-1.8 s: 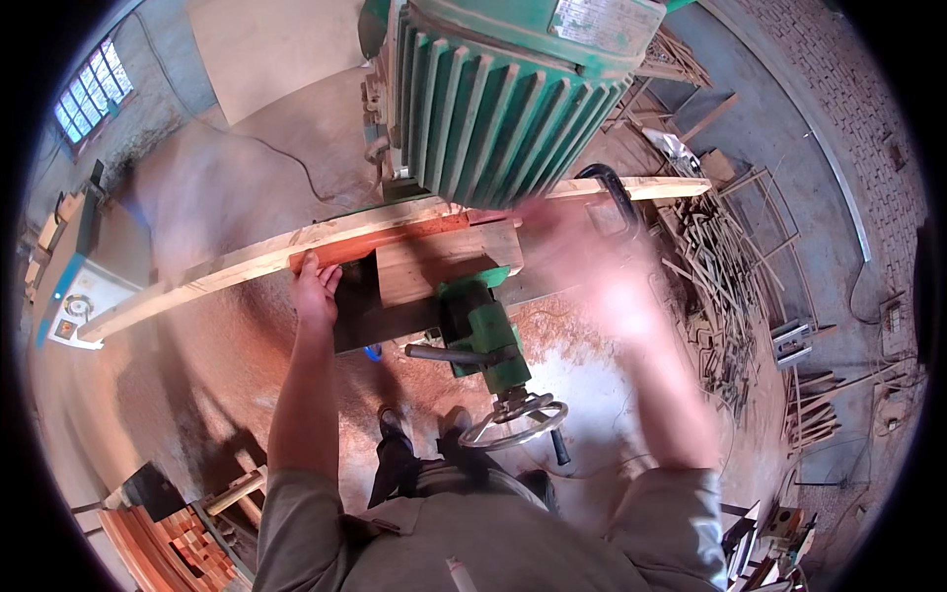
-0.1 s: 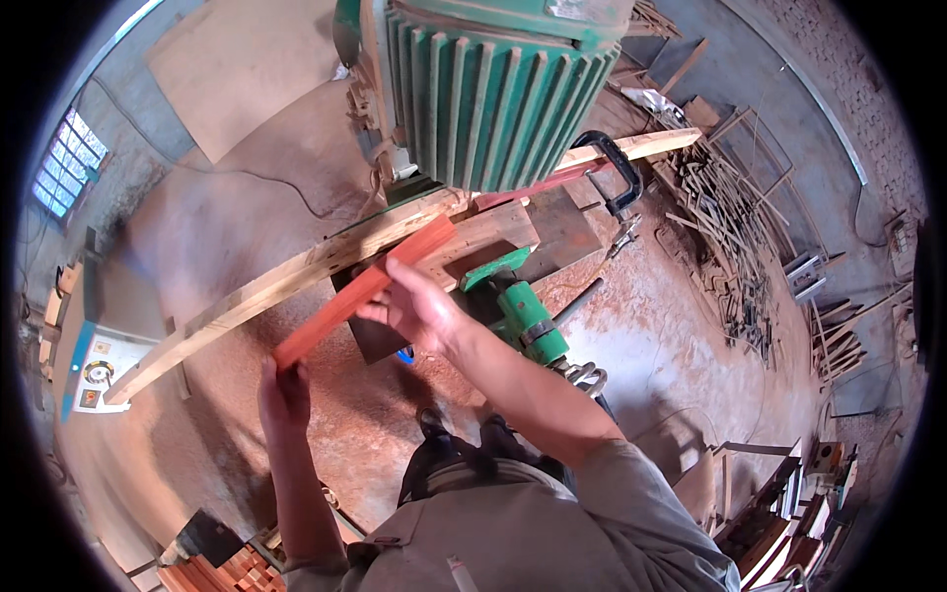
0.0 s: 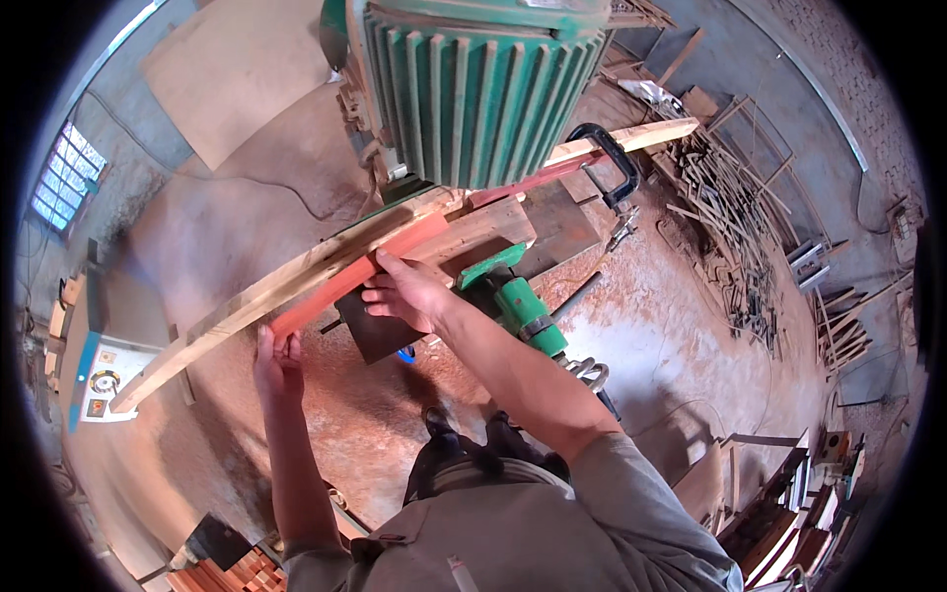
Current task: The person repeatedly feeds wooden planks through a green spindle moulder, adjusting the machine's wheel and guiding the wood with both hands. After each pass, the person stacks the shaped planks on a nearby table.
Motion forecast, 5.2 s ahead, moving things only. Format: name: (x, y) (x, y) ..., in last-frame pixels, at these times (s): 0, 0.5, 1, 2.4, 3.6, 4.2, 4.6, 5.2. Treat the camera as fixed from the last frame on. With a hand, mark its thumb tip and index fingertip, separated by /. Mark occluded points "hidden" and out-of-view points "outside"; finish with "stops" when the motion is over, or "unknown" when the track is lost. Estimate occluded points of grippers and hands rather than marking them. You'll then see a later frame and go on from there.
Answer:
reddish wooden plank: (357, 275) (361, 252) (383, 244) (392, 241) (391, 243) stops
left hand: (263, 331)/(274, 322) (272, 288)/(277, 285) (303, 278)/(306, 278) (321, 273)/(323, 273) (316, 274)/(319, 276) stops
right hand: (380, 253)/(369, 265) (472, 368)/(452, 353) (624, 346)/(609, 341) (471, 287)/(476, 272) unknown

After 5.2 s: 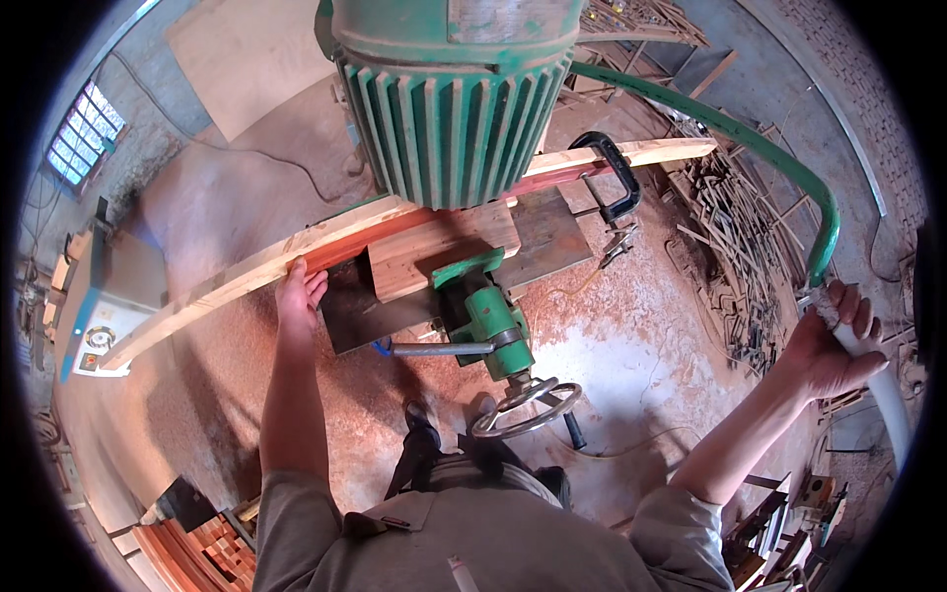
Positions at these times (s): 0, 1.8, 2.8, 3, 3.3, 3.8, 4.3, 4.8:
reddish wooden plank: (373, 235) (378, 230) (303, 249) (300, 281) (377, 320) (685, 512) outside outside
long green feed lever with metal grip: (806, 178) outside hidden hidden hidden hidden hidden hidden
left hand: (300, 258)/(302, 261) (306, 255)/(309, 256) (243, 316)/(255, 311) (250, 351)/(261, 345) (282, 394)/(300, 382) (574, 546)/(581, 537) (572, 524)/(576, 512) (504, 519)/(508, 505)

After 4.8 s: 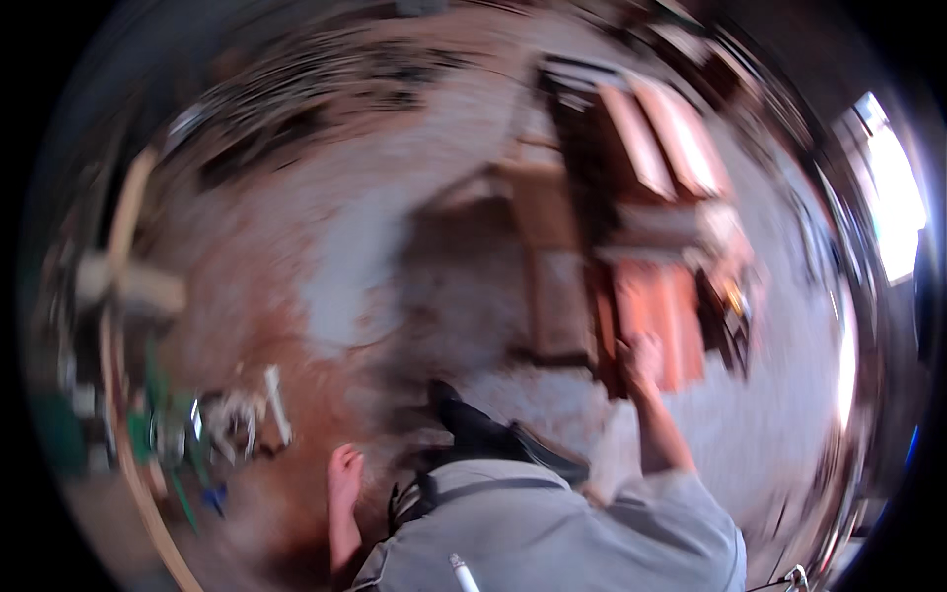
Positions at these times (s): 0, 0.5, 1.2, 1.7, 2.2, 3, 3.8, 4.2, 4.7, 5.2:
reddish wooden plank: hidden hidden outside outside outside outside outside (172, 547) (221, 585) (216, 574)
metal air blow gun: (139, 311) (139, 311) (139, 311) (139, 311) (139, 311) (139, 311) (139, 311) (139, 311) (146, 303) (105, 308)
left hand: (361, 456)/(353, 445) (422, 567)/(411, 565) outside outside outside outside outside outside/(195, 590) outside outside
right hand: (623, 344)/(633, 340) (402, 385)/(401, 372) (380, 431)/(380, 427) (412, 511)/(407, 502) (422, 533)/(421, 523) (386, 473)/(389, 468) (367, 347)/(375, 348) (216, 296)/(221, 288) (152, 285)/(154, 284) (116, 299)/(119, 298)

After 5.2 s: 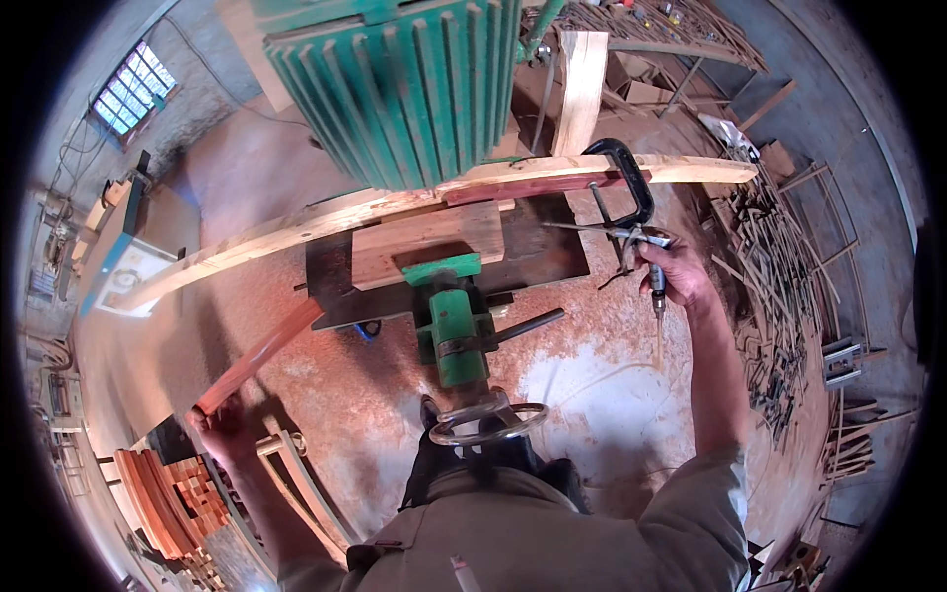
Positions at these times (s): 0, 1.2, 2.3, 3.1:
reddish wooden plank: (256, 357) (291, 250) (365, 223) (360, 225)
metal air blow gun: (645, 241) (620, 263) (610, 265) (610, 265)
left hand: (193, 409)/(203, 398) (214, 277)/(226, 272) (305, 238)/(310, 236) (311, 238)/(312, 238)
right hand: (645, 242)/(639, 232) (647, 261)/(637, 245) (597, 387)/(595, 377) (407, 313)/(419, 319)

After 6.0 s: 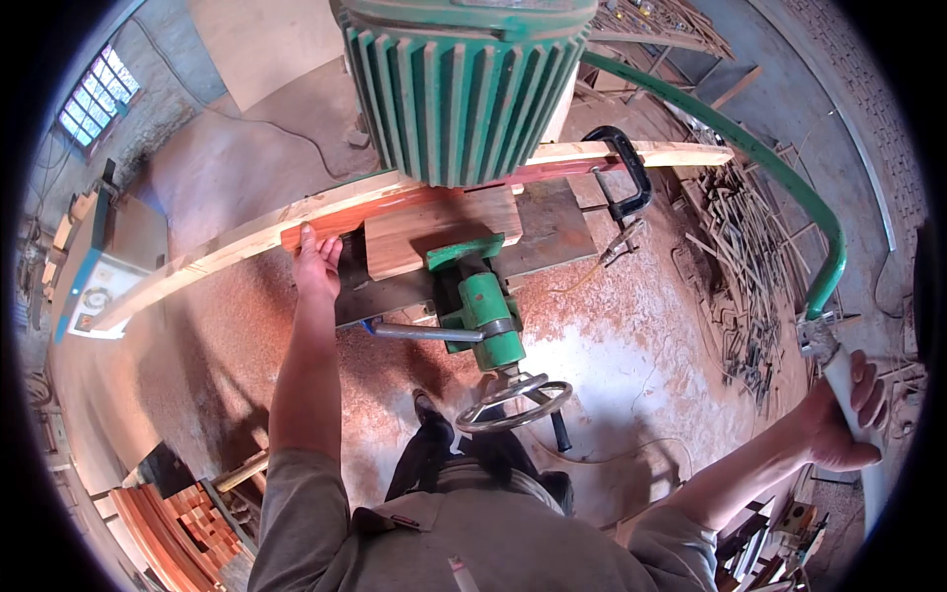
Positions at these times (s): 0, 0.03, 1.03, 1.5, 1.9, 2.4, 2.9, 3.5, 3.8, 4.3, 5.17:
reddish wooden plank: (370, 212) (370, 211) (374, 207) (379, 207) (371, 214) (307, 234) (304, 283) (329, 258) (331, 226) (350, 218) (376, 213)
long green feed lever with metal grip: (818, 212) (813, 216) (765, 251) (717, 88) outside outside outside hidden hidden hidden hidden
metal vise clamp lever: (414, 332) (414, 332) (414, 332) (414, 332) (417, 326) (551, 306) (551, 306) (551, 306) (551, 306) (551, 306) (417, 326)
left hand: (308, 226)/(311, 230) (307, 226)/(310, 230) (321, 222)/(330, 223) (332, 222)/(336, 220) (327, 230)/(329, 228) (264, 248)/(271, 247) (285, 319)/(266, 291) (227, 296)/(236, 290) (234, 254)/(244, 247) (266, 239)/(270, 236) (295, 232)/(301, 230)
right hand: (870, 460)/(866, 430) (863, 462)/(860, 432) (802, 465)/(809, 424) unknown

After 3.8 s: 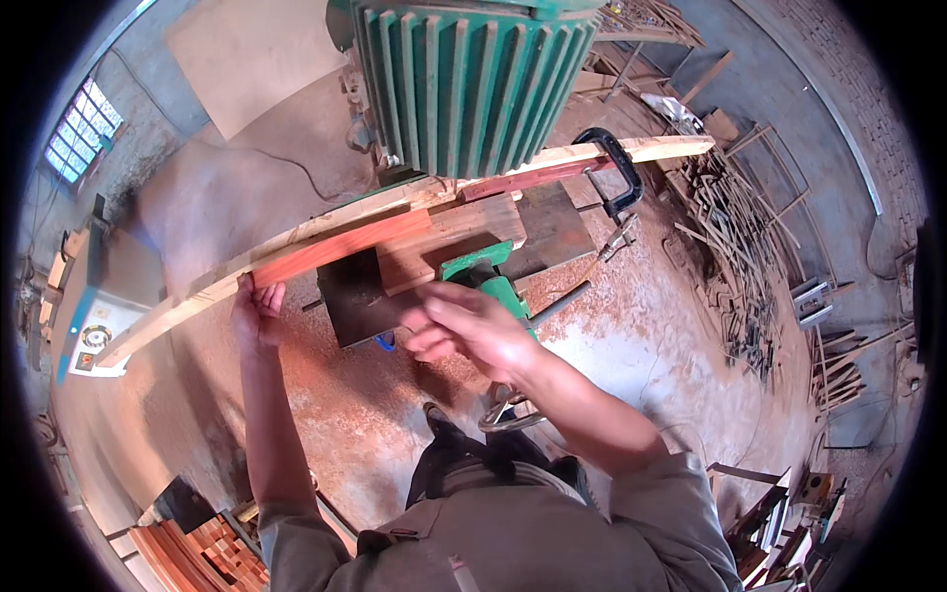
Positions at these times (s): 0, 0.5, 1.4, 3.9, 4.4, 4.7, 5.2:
reddish wooden plank: (337, 246) (354, 236) (380, 229) stops
long green feed lever with metal grip: hidden hidden hidden (814, 123) (787, 201) (760, 230) (745, 239)
metal vise clamp lever: (561, 303) (561, 303) (438, 334) (434, 342) stops
left hand: (241, 279)/(251, 272) (272, 263)/(275, 259) (302, 253)/(306, 252) (296, 251)/(307, 253) (293, 253)/(302, 254) (295, 251)/(304, 253) (304, 247)/(313, 247)
right hand: (434, 300)/(422, 291) (611, 327)/(592, 324) (421, 320)/(420, 327) unknown

